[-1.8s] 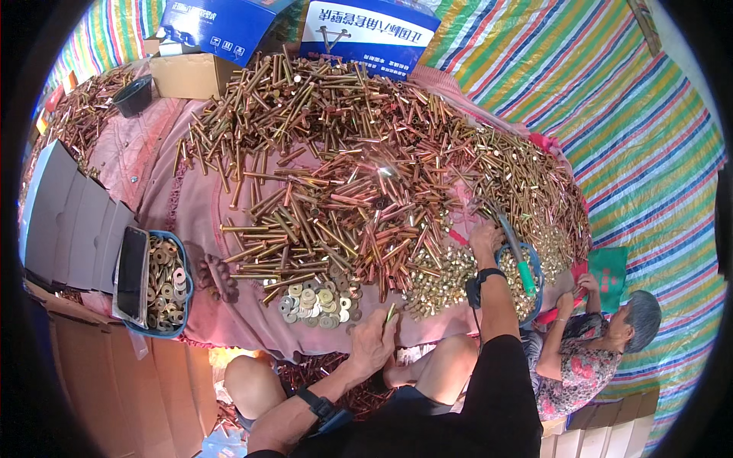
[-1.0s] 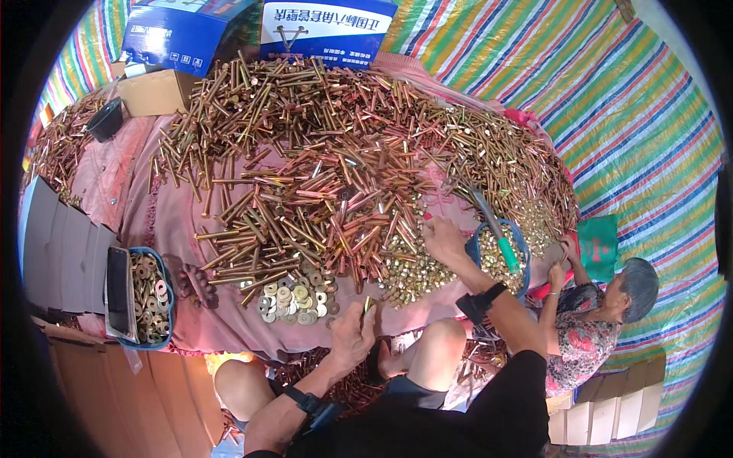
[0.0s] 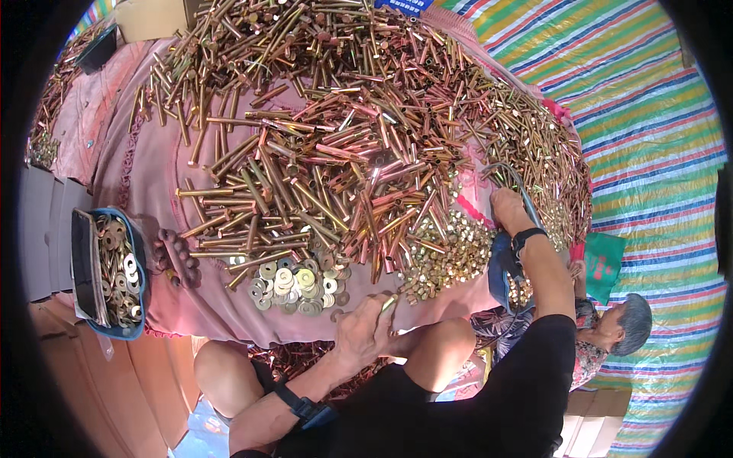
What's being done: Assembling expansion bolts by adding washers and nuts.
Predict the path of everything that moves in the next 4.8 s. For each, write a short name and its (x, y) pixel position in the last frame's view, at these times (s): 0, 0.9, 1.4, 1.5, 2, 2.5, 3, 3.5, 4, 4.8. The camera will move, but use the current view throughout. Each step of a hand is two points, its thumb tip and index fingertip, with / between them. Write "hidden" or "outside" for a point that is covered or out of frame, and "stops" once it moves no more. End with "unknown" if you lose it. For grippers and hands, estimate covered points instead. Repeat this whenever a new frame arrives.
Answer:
brass-coloured hex bolt: (388, 303) (394, 305) (399, 305) (398, 305) (401, 307) (400, 308) (401, 308) (406, 309) (406, 309) (399, 305)
right hand: (497, 202)/(497, 204) (502, 203)/(504, 201) (502, 210)/(502, 209) (498, 211)/(498, 212) (494, 212)/(498, 219) (502, 209)/(508, 211) (507, 212)/(512, 214) (507, 224)/(508, 223) (491, 223)/(491, 216) (467, 204)/(473, 203)

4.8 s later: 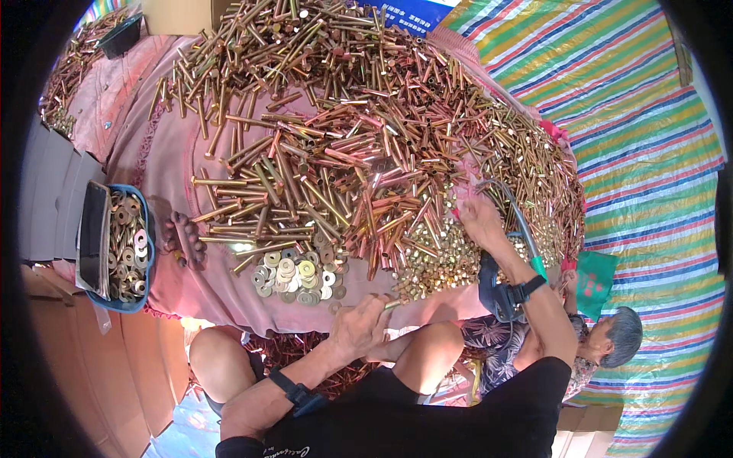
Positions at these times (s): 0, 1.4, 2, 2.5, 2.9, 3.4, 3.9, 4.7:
bunch of copper-coloured sleeves: (384, 200) (384, 200) (384, 200) (384, 200) (384, 200) (384, 200) (399, 192) (393, 201)
right hand: (460, 215)/(466, 214) (443, 229)/(442, 217) (454, 153)/(453, 156) (445, 180)/(444, 185) (440, 204)/(437, 205) (455, 180)/(453, 190) (432, 160)/(432, 179) (408, 189)/(419, 213)

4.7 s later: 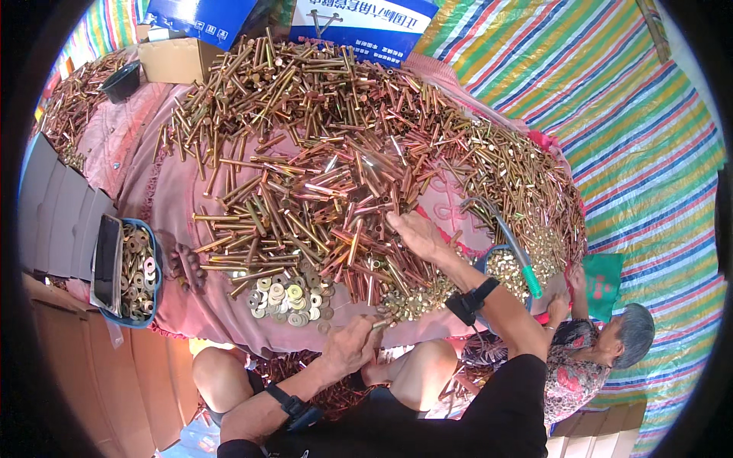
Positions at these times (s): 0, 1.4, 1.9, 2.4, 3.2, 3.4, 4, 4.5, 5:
bunch of copper-coloured sleeves: (372, 227) (372, 224) (369, 232) (362, 240) (371, 233) (366, 231) (370, 232) (369, 235) (371, 241)
right hand: (390, 215)/(406, 237) (404, 183)/(409, 201) (385, 211)/(393, 230) (385, 246)/(388, 230) (394, 204)/(392, 192) (380, 189)/(383, 169) (386, 197)/(393, 190) (382, 196)/(389, 188) (393, 206)/(394, 207)

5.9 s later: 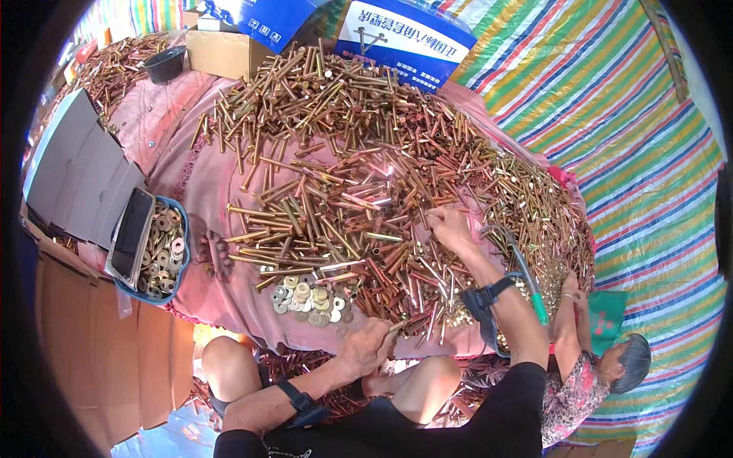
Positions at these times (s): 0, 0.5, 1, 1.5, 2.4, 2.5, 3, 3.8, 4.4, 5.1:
brass-coloured hex bolt: (395, 327) (396, 329) (399, 328) (393, 331) (389, 329) (387, 323) (369, 318) (294, 302) (318, 317) (346, 320)
metal expansion sleeve: hidden hidden hidden hidden (469, 254) (481, 237) (423, 349) (356, 326) (371, 317) (386, 315)
bunch of copper-coloured sleeves: (401, 258) (401, 259) (403, 261) (406, 274) stops
left hand: (394, 335)/(393, 328) (394, 336)/(392, 329) (397, 335)/(395, 330) (387, 338)/(390, 327) (389, 334)/(390, 324) (386, 329)/(387, 322) (375, 327)/(375, 322) (306, 307)/(309, 305) (331, 325)/(332, 323) (354, 326)/(355, 320)
right hand: (428, 220)/(426, 220) (413, 207)/(422, 203) (413, 230)/(416, 233) (453, 235)/(454, 240) (471, 242)/(476, 250) (478, 233)/(475, 238) (423, 346)/(417, 336) (352, 331)/(356, 320) (358, 318)/(358, 317) (373, 310)/(367, 315)

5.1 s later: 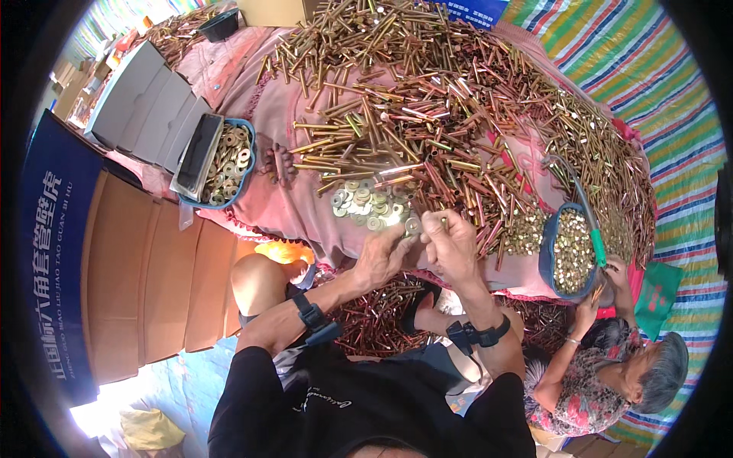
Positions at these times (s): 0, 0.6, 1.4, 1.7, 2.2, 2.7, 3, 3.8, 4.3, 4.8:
metal expansion sleeve: (441, 223) (425, 225) (452, 228) (430, 228) hidden hidden hidden hidden hidden hidden
small brass cone nut: hidden hidden hidden hidden hidden hidden hidden hidden (500, 260) (481, 239)
right hand: (429, 215)/(423, 224) (410, 220)/(411, 220) (467, 196)/(445, 195) (463, 195)/(435, 187) (412, 219)/(411, 203) (491, 208)/(492, 201) (512, 238)/(512, 239) (481, 259)/(490, 258) (496, 261)/(500, 255) (489, 239)/(480, 220)

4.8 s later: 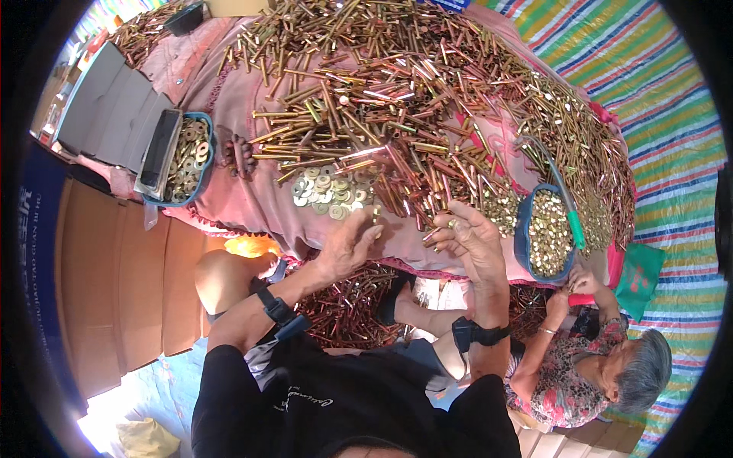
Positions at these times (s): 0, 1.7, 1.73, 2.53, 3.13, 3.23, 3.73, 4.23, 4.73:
small brass cone nut: (451, 223) (378, 215) (380, 215) (381, 217) (393, 221) (393, 219) (385, 220) stops
right hand: (459, 223)/(449, 204) (382, 219)/(384, 206) (382, 220)/(383, 206) (373, 220)/(385, 213) (379, 225)/(392, 215) (381, 223)/(391, 214) (381, 227)/(387, 212) (376, 233)/(389, 221) (372, 231)/(391, 220)

